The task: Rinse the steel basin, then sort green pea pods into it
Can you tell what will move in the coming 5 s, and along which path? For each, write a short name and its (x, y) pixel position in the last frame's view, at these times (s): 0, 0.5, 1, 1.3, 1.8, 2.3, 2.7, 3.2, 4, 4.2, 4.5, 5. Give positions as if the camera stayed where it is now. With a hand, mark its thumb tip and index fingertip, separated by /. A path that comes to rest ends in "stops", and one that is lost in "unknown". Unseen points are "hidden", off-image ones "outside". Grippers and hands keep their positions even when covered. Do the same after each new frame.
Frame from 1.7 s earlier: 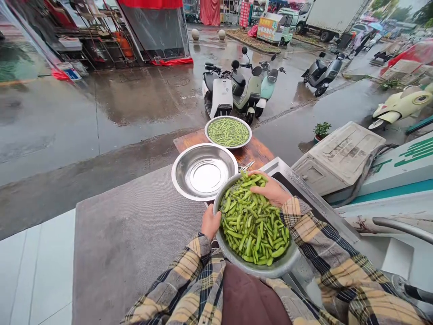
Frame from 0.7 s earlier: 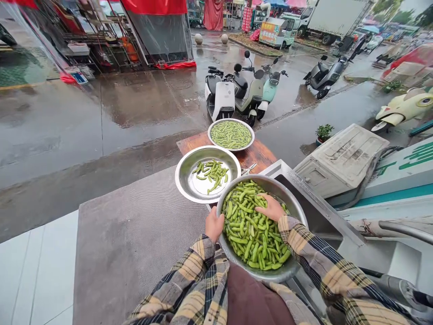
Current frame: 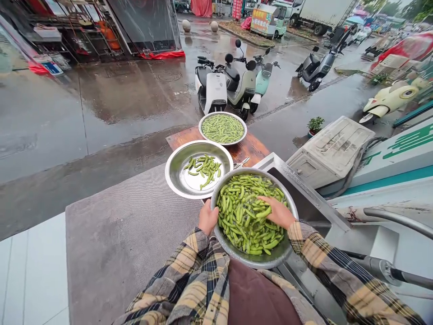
large steel basin of pea pods: (254, 218) (252, 216) (255, 220) (255, 222) (255, 221) (250, 225) (253, 220) stops
handful of green pea pods: hidden hidden hidden hidden (266, 202) (205, 169) hidden hidden hidden hidden hidden hidden
right hand: (263, 214)/(257, 198) (258, 211)/(253, 197) (259, 246)/(247, 211) (263, 232)/(251, 216) (260, 208)/(261, 194) (208, 162)/(211, 156) (255, 195)/(259, 181) (259, 239)/(252, 216) (256, 226)/(250, 202) unknown

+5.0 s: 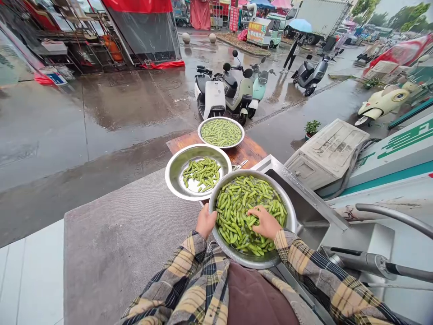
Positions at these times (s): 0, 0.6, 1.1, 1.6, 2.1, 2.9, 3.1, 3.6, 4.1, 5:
handful of green pea pods: hidden (265, 204) (209, 159) hidden hidden hidden hidden hidden hidden hidden
handful of green pea pods: hidden hidden hidden hidden hidden hidden hidden hidden (266, 205) (207, 169)
right hand: (255, 226)/(248, 215) (260, 207)/(260, 197) (203, 161)/(206, 153) (251, 192)/(256, 179) (250, 224)/(245, 210) (255, 241)/(243, 214) (248, 218)/(243, 203) (252, 219)/(253, 196) (261, 210)/(260, 196) (211, 163)/(211, 153)

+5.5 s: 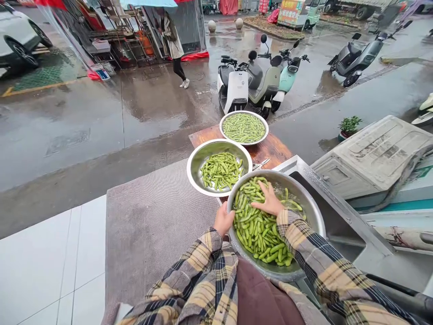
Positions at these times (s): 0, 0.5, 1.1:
right hand: (254, 205)/(260, 183) (267, 226)/(266, 208) (280, 232)/(274, 215)

